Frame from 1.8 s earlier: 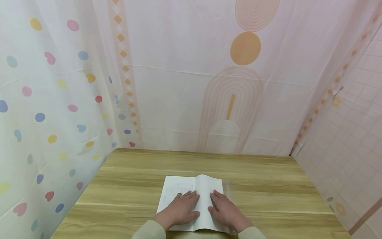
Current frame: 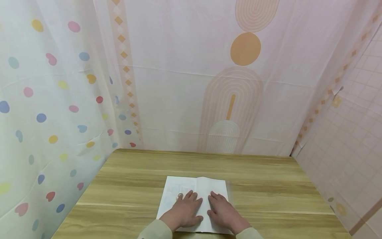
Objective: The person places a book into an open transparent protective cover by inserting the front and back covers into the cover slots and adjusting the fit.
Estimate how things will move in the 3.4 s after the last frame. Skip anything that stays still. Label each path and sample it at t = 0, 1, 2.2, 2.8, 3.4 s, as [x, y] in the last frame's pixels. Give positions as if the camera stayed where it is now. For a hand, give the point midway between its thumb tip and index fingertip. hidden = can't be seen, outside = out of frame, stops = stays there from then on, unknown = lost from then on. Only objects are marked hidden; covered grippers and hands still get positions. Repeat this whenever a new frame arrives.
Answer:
right hand: [200, 202] [199, 205] [202, 200] [213, 193] unknown

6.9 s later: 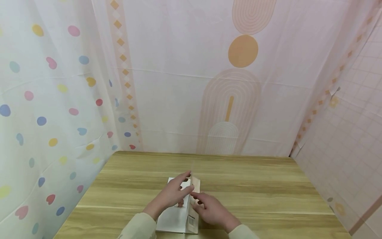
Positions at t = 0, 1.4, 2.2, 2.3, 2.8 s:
transparent plastic book cover: [193, 200] [180, 203] stops
left hand: [184, 177] [162, 188] [161, 196] [162, 196] [177, 196]
right hand: [183, 198] [183, 221] [183, 217] [183, 218] [193, 205]

